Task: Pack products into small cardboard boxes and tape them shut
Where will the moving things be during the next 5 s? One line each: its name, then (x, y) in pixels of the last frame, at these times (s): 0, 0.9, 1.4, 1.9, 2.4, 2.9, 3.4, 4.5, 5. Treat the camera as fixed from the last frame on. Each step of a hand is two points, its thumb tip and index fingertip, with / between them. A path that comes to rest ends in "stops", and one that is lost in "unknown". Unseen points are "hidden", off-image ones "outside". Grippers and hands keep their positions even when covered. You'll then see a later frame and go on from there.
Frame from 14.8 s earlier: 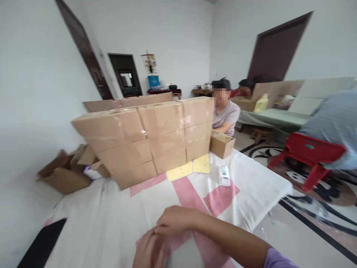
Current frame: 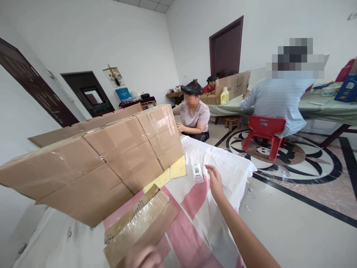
left hand: (173, 233)/(166, 231) (198, 178)/(197, 174) (197, 176)/(196, 173) (201, 172)/(199, 175) (201, 173)/(199, 178) (200, 175)/(199, 184) (201, 176)/(199, 184) (186, 183)/(195, 188) (194, 185)/(196, 184)
right hand: (206, 169)/(203, 167) (198, 161)/(195, 163) stops

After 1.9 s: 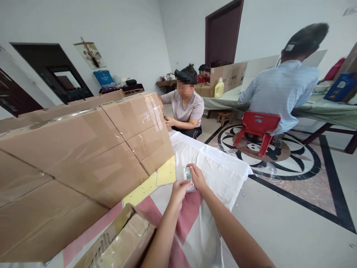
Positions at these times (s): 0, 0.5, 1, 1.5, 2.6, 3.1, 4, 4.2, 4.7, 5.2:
strip of clear tape: hidden hidden hidden hidden (183, 198) (185, 195) (188, 196) (189, 195) stops
left hand: (194, 180)/(191, 182) (195, 184)/(192, 187) (193, 185)/(191, 194) (193, 185)/(191, 195) (175, 198)/(187, 202) (185, 198)/(188, 195) (190, 200)/(193, 197) (190, 200)/(193, 196) (189, 199)/(192, 194) (195, 199)/(197, 195)

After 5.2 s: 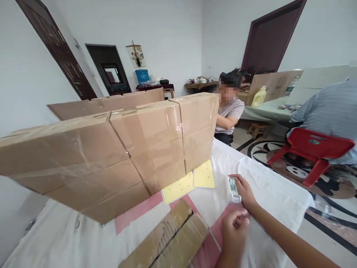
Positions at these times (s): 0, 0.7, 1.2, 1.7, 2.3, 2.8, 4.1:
small white tape dispenser: (234, 189) (232, 188) (233, 191) (232, 193) (231, 190) (231, 190) (240, 207)
strip of clear tape: (241, 209) (245, 219) (245, 219) (242, 216) (239, 214) (243, 217) outside
left hand: (249, 218)/(248, 213) (250, 226)/(246, 220) (251, 222)/(243, 221) unknown
right hand: (234, 177)/(229, 177) (237, 180)/(231, 179) (235, 181)/(230, 179) (232, 182)/(230, 179) (234, 182)/(229, 178) (234, 180)/(229, 178) outside

